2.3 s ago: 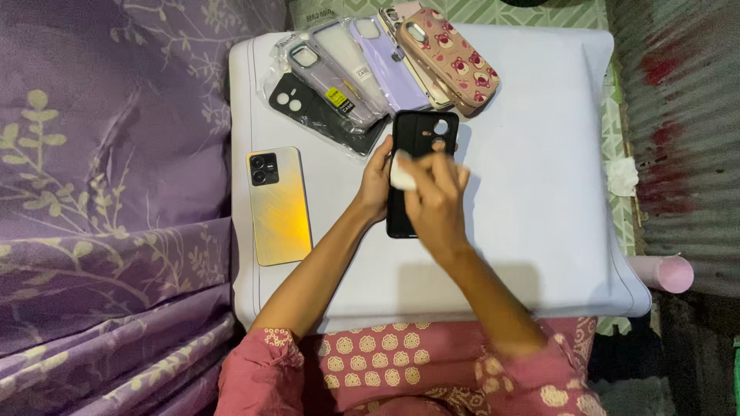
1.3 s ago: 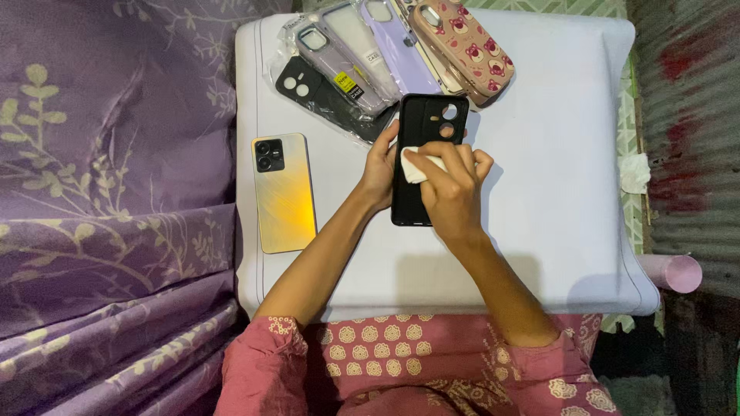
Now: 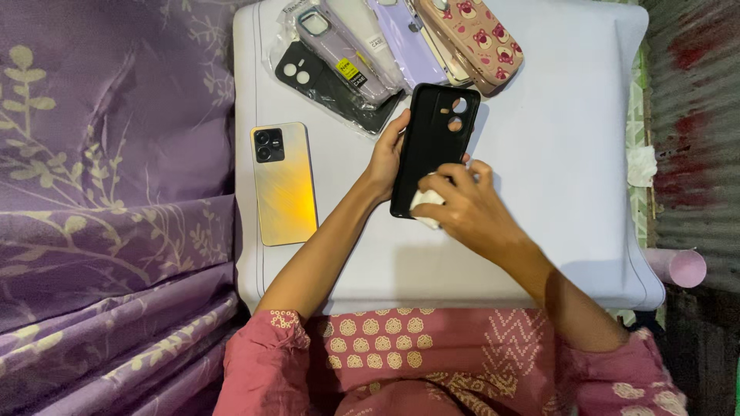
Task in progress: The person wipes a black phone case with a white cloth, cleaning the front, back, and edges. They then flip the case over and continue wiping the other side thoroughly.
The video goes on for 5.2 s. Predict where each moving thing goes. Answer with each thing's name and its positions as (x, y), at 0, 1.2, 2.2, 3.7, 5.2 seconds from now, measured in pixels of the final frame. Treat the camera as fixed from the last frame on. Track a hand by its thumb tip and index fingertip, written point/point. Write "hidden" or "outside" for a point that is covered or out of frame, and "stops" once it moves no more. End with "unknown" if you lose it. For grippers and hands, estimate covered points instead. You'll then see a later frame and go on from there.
white wiping cloth: (427, 207) (439, 178) (480, 152) (458, 138) (457, 112)
right hand: (433, 214)/(420, 215) (444, 191)/(429, 189) (484, 149)/(471, 138) (455, 132)/(463, 137) (451, 112)/(454, 99)

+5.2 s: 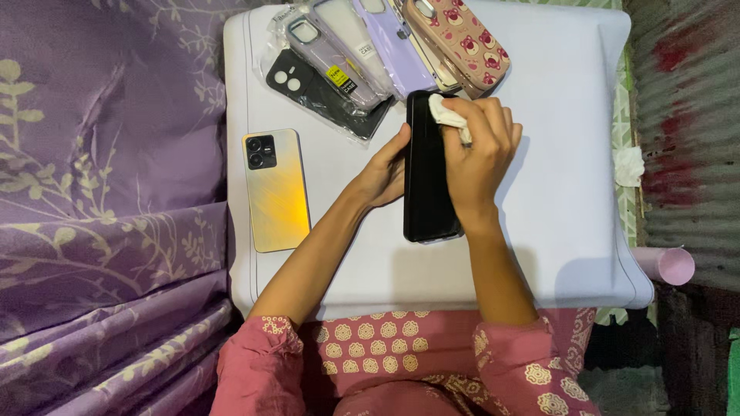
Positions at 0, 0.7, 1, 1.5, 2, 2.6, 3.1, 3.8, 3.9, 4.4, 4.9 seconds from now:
white wiping cloth: (449, 117) (467, 124) (490, 141) (464, 134) (467, 127) (426, 138) (420, 140) (422, 124) (418, 131) (400, 219) (412, 211)
left hand: (405, 125)/(446, 133) (393, 117)/(439, 117) (389, 111)/(436, 109) (406, 126)/(446, 124) (408, 130)/(446, 131) (397, 119)/(437, 127) (398, 116)/(442, 123) (400, 120)/(440, 130) (402, 119)/(444, 130) (395, 114)/(442, 123) (396, 116)/(443, 128)
right hand: (442, 117)/(445, 104) (458, 116)/(465, 107) (501, 119)/(485, 125) (456, 125)/(466, 130) (460, 122)/(467, 116) (438, 151)/(425, 130) (428, 148)/(414, 129) (434, 131)/(421, 111) (435, 140)/(418, 118) (407, 224)/(395, 215) (422, 220)/(407, 217)

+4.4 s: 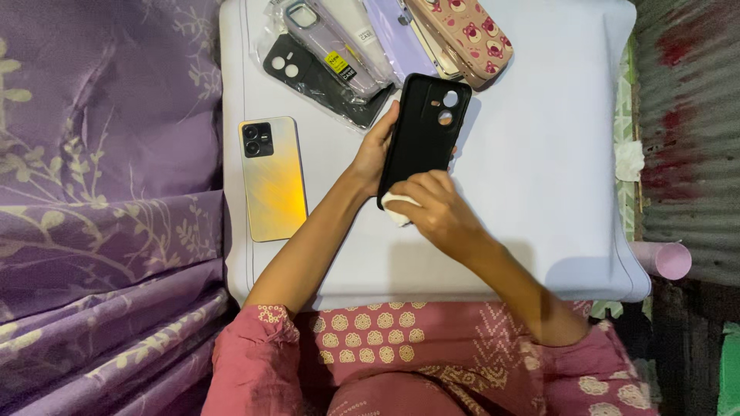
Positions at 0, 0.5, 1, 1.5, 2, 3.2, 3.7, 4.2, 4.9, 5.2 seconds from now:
black phone case: (423, 144) (425, 145) (421, 141) (421, 153) (413, 175) (417, 168) (414, 171) (414, 165) (415, 169) (412, 172)
white wiping cloth: (398, 208) (410, 200) (414, 166) (439, 146) (427, 177) (413, 203) (436, 170) (413, 200) (414, 203) (428, 185)
left hand: (394, 100)/(442, 111) (396, 102)/(443, 116) (393, 101)/(439, 113) (400, 114)/(431, 100) (428, 139)/(438, 94) (434, 141)/(433, 94) (431, 136)/(433, 93) (425, 134)/(437, 96) (427, 135)/(444, 103) (428, 132)/(445, 100)
right hand: (405, 214)/(393, 204) (420, 209)/(405, 206) (423, 172)/(407, 167) (434, 151)/(430, 136) (433, 191)/(412, 173) (422, 207)/(400, 196) (428, 187)/(413, 170) (419, 200)/(401, 184) (418, 200)/(405, 185) (424, 188)/(415, 172)

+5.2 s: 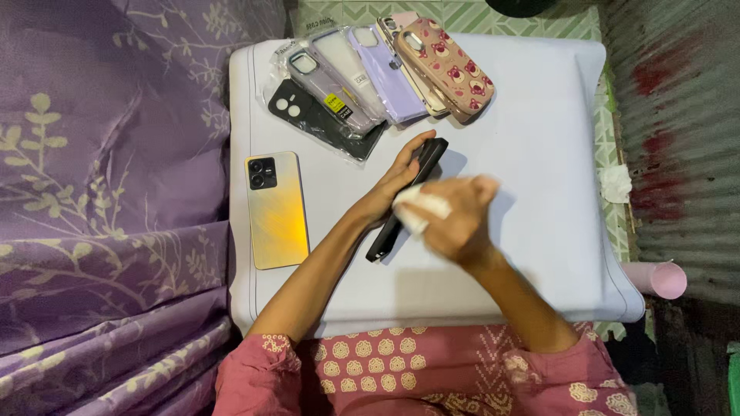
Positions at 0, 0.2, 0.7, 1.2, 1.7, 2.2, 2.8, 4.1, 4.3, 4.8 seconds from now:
black phone case: (405, 198) (403, 200) (409, 183) (439, 179) (432, 173) (416, 170) (460, 160) (448, 163) stops
white wiping cloth: (417, 209) (424, 197) (492, 158) (428, 220) (456, 199) (473, 173) (416, 193) (488, 161) (501, 157) (537, 146)
left hand: (416, 161)/(432, 132) (417, 160)/(434, 132) (403, 200)/(432, 131) (439, 194)/(448, 161) (441, 192)/(443, 158) (419, 177)/(429, 154) (426, 184)/(436, 157) (424, 179)/(424, 165) stops
right hand: (414, 212)/(405, 198) (411, 202)/(407, 193) (487, 155)/(487, 142) (423, 225)/(414, 214) (435, 197)/(435, 190) (478, 170)/(485, 147) (425, 195)/(423, 178) (489, 164)/(487, 146) (495, 160)/(491, 140) (539, 142)/(536, 126)

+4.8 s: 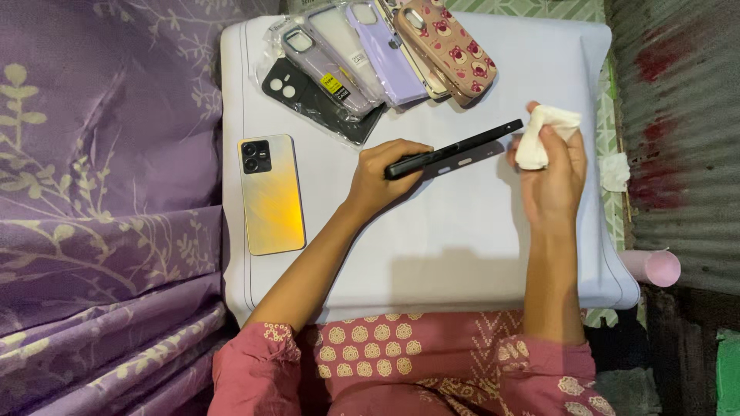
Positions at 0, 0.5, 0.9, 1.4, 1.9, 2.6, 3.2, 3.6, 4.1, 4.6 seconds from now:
black phone case: (453, 149) (442, 138) (427, 154) (438, 182) (433, 187) (435, 188) stops
white wiping cloth: (542, 134) (535, 152) (482, 219) (461, 224) (432, 192) (424, 187) (427, 171) (468, 147) stops
left hand: (424, 167)/(427, 150) (413, 149)/(371, 95) (368, 132)/(369, 94) (422, 147)/(421, 111) (406, 146)/(418, 123) (397, 148)/(418, 124) (401, 146)/(416, 124) (399, 148)/(418, 126) (409, 172)/(422, 123) (412, 169)/(417, 120)
right hand: (544, 130)/(542, 113) (543, 149)/(540, 134) (482, 216)/(479, 204) (465, 226)/(455, 213) (447, 196)/(424, 184) (439, 192)/(416, 180) (433, 177)/(414, 169) (473, 144)/(459, 138) (446, 162)/(452, 133) (443, 163)/(450, 132)

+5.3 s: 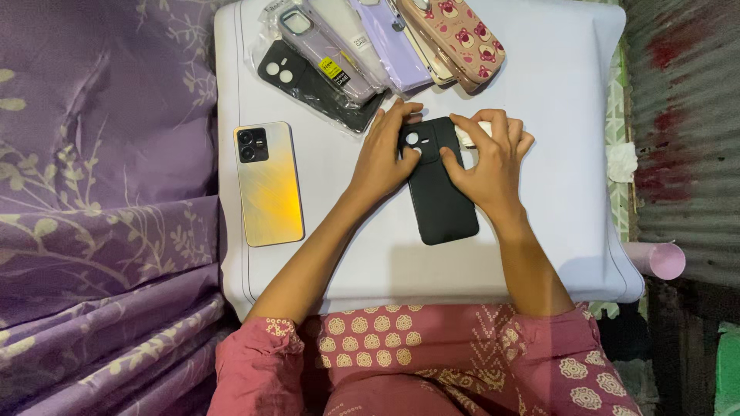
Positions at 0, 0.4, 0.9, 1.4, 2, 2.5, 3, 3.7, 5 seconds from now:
white wiping cloth: (471, 133) (471, 132) (442, 151) (441, 135) (435, 131) (421, 124) (435, 121) (448, 138) (447, 131)
left hand: (406, 151)/(415, 110) (417, 186)/(419, 112) (422, 184)/(418, 106) (421, 186)/(417, 102) (421, 186)/(412, 97) (423, 188)/(403, 87) (421, 188)/(401, 85) (418, 190)/(407, 91) (418, 189)/(410, 95)
right hand: (443, 152)/(450, 120) (452, 147)/(454, 119) (450, 157)/(429, 145) (451, 143)/(428, 127) (441, 137)/(420, 127) (422, 131)/(406, 123) (436, 130)/(418, 121) (456, 149)/(443, 131) (459, 140)/(438, 121)

